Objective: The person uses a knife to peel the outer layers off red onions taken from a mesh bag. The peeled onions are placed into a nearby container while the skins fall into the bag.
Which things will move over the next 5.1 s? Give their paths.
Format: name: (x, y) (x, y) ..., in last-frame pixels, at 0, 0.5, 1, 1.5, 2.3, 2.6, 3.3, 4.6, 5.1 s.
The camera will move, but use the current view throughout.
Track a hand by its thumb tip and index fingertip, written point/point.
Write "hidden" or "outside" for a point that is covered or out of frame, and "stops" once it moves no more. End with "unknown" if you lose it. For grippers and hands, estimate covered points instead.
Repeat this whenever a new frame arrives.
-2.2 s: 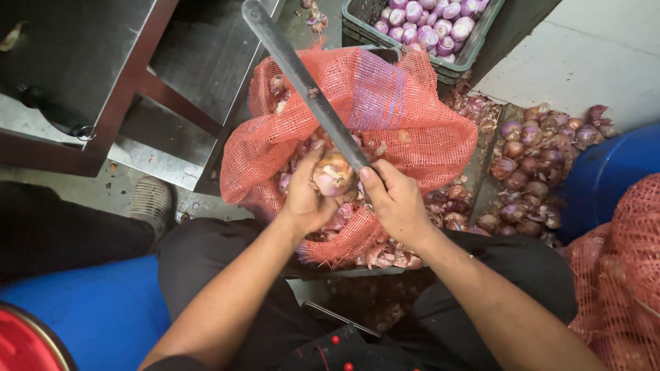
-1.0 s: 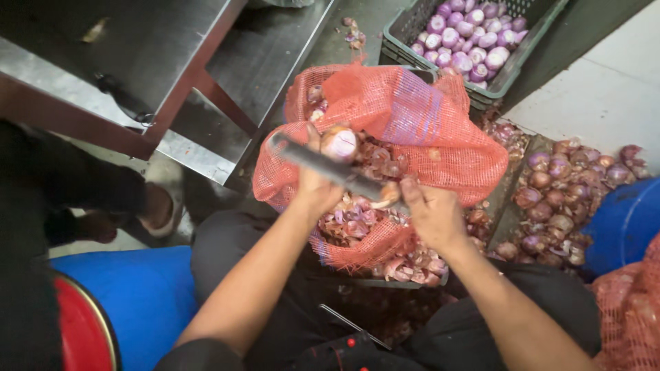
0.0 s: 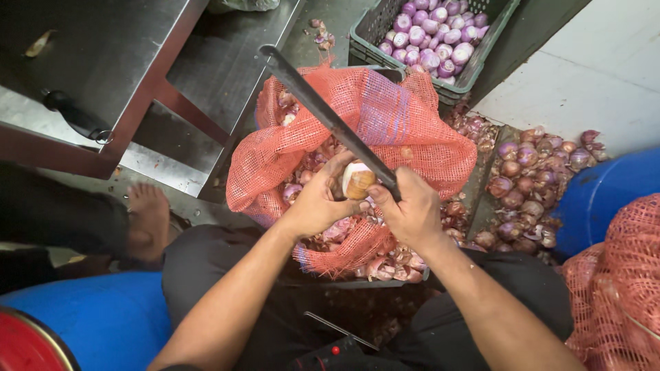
long steel knife: (336, 126) (368, 129) (348, 135) (340, 138) (433, 112) (421, 115) (385, 124) (384, 124) (364, 132)
red onion: (358, 180) (360, 188) (352, 184) (334, 163) (382, 168) (387, 170) (307, 140) (333, 157) (346, 164)
left hand: (365, 208)/(366, 155) (369, 218)/(373, 165) (365, 209)/(363, 161) (337, 180)/(336, 137) (398, 187)/(377, 148) (399, 190)/(379, 154) (282, 121)/(312, 123) (314, 141)/(336, 145) (325, 138)/(352, 151)
right hand: (369, 189)/(391, 187) (382, 194)/(395, 181) (380, 186)/(392, 180) (356, 209)/(381, 198) (414, 180)/(411, 165) unknown

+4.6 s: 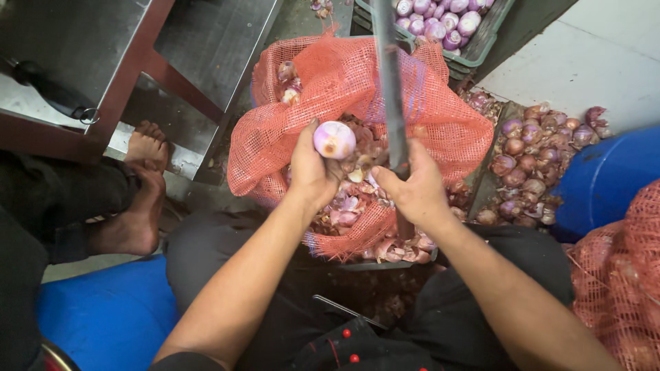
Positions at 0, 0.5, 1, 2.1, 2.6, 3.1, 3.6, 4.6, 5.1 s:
long steel knife: (393, 103) (371, 112) (349, 120) (546, 39) (511, 29) (338, 110) (385, 122) (375, 95) (348, 104)
red onion: (334, 140) (350, 148) (346, 138) hidden hidden hidden hidden hidden hidden
red onion: hidden hidden hidden hidden hidden (341, 153) (358, 162) (338, 150) (349, 159)
open orange mesh bag: (358, 139) (358, 139) (358, 139) (344, 143) (340, 145) (346, 142) stops
left hand: (313, 122)/(338, 126) (327, 119)/(357, 133) (321, 119)/(355, 130) (358, 126)/(350, 126) (361, 137)/(348, 131) (326, 139)/(333, 131) (352, 184)/(345, 133) (333, 151)/(341, 128) (348, 160)/(355, 135)
right hand: (375, 168)/(387, 158) (356, 169)/(387, 168) (374, 166)/(397, 176) (495, 84)/(494, 88) (463, 93)/(462, 98) (348, 177)/(361, 154) (378, 153)/(378, 151) (392, 152)/(386, 159) (377, 159)/(380, 171)

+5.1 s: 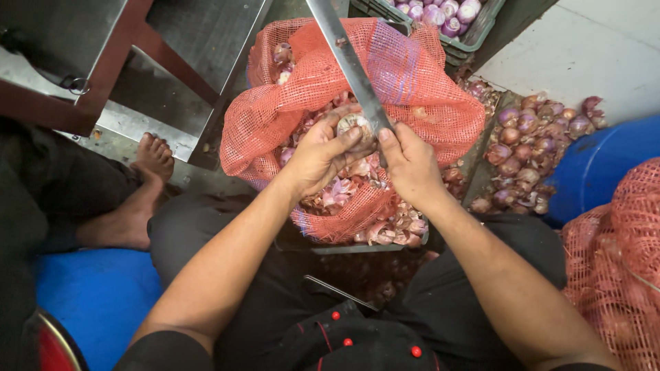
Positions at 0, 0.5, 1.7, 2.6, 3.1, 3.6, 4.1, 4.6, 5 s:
long steel knife: (356, 74) (340, 78) (334, 75) (368, 53) (324, 76) (307, 91) (343, 55) (316, 71) (292, 162)
red onion: (355, 131) (353, 133) (338, 108) (343, 129) (331, 137) (341, 144) (321, 101) (365, 134) (353, 112)
left hand: (354, 130)/(361, 107) (358, 129)/(362, 110) (348, 128)/(330, 84) (342, 122)/(352, 109) (320, 104)/(344, 115) (323, 112)/(343, 118) (325, 110)/(318, 76) (357, 133)/(369, 108) (327, 105)/(356, 106)
right hand: (383, 131)/(385, 145) (371, 142)/(380, 152) (353, 162)/(367, 163) (398, 126)/(393, 140) (371, 149)/(370, 166) (362, 165)/(363, 179) (374, 149)/(392, 152) (363, 159)/(398, 126) (367, 161)/(393, 157)

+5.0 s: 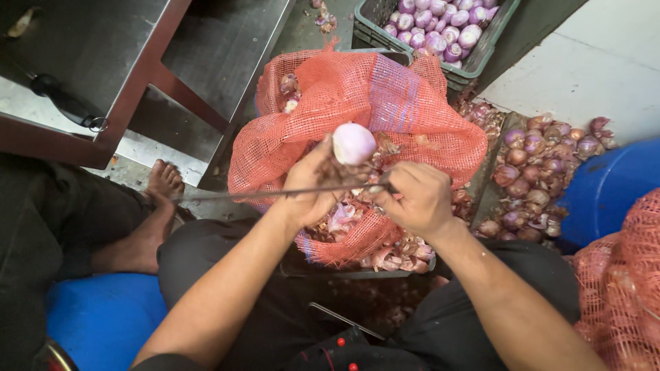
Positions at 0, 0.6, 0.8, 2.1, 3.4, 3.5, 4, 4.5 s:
long steel knife: (294, 192) (322, 131) (296, 173) (356, 88) (336, 90) (325, 99) (357, 96) (316, 194)
red onion: (353, 143) (359, 162) (360, 169) (319, 148) (356, 155) (357, 162) (364, 165) (367, 157)
left hand: (328, 137)/(356, 136) (340, 144)/(357, 144) (345, 148)/(360, 147) (294, 123)/(333, 148) (357, 175)/(359, 134) (364, 180)/(364, 136) (359, 187)/(367, 140) (355, 180)/(352, 136)
right hand: (366, 190)/(392, 186) (369, 182)/(397, 164) (371, 185)/(397, 175) (382, 164)/(396, 166) (388, 166)/(390, 171) (386, 166)/(391, 172) (376, 180)/(386, 170) (367, 194)/(392, 183)

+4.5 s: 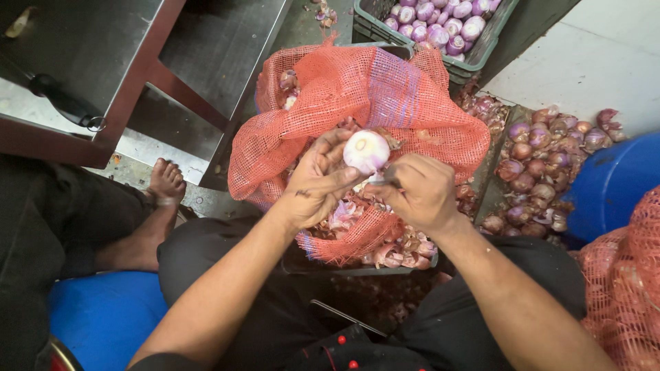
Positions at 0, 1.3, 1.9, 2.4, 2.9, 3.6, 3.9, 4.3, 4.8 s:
long steel knife: (315, 191) (381, 109) (384, 113) (393, 109) (387, 105) (376, 139) (378, 139) (389, 125) (412, 107)
red onion: (366, 151) (362, 179) (359, 164) (358, 164) (362, 163) (346, 167) (348, 166) (351, 175) (367, 155)
left hand: (353, 175)/(350, 131) (367, 195)/(371, 167) (365, 172)/(355, 149) (353, 153)/(357, 149) (368, 175)/(358, 150) (352, 174)/(346, 154) (352, 178)/(344, 150) (354, 183)/(348, 158) (369, 160)/(364, 146)
right hand: (366, 189)/(391, 178) (383, 181)/(374, 164) (373, 180)/(379, 162) (380, 168)/(388, 159) (375, 183)/(383, 156) (359, 189)/(367, 155) (361, 190)/(368, 157) (364, 187)/(372, 160) (379, 163)/(387, 144)

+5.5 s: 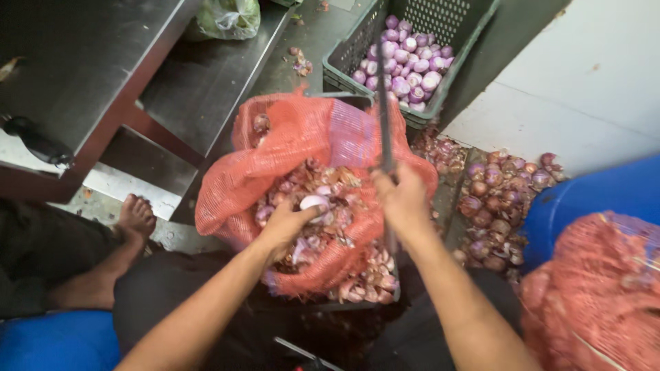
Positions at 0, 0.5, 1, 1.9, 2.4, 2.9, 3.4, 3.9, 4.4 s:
long steel knife: (385, 134) (443, 156) (445, 137) (396, 153) (369, 168) (351, 160) (335, 162) (309, 175) (355, 160)
red onion: hidden hidden hidden hidden hidden hidden hidden (317, 231) (302, 218)
open orange mesh bag: (315, 191) (323, 205) (313, 170) (324, 210) (318, 218) (315, 223) (311, 222) (314, 215) (314, 215)
left hand: (321, 206)/(320, 194) (355, 164)/(349, 164) (330, 203)/(332, 188) (285, 247)/(289, 243) (286, 306)/(294, 295) (294, 271)/(291, 259) (281, 221)/(270, 213) (314, 237)/(317, 211) (299, 219)/(306, 201)
right hand: (376, 173)/(375, 170) (424, 175)/(425, 161) (428, 167)/(427, 152) (391, 192)/(389, 174) (373, 207)/(375, 194) (362, 202)/(362, 185) (362, 210)/(361, 192) (320, 237)/(332, 218) (343, 221)/(354, 213)

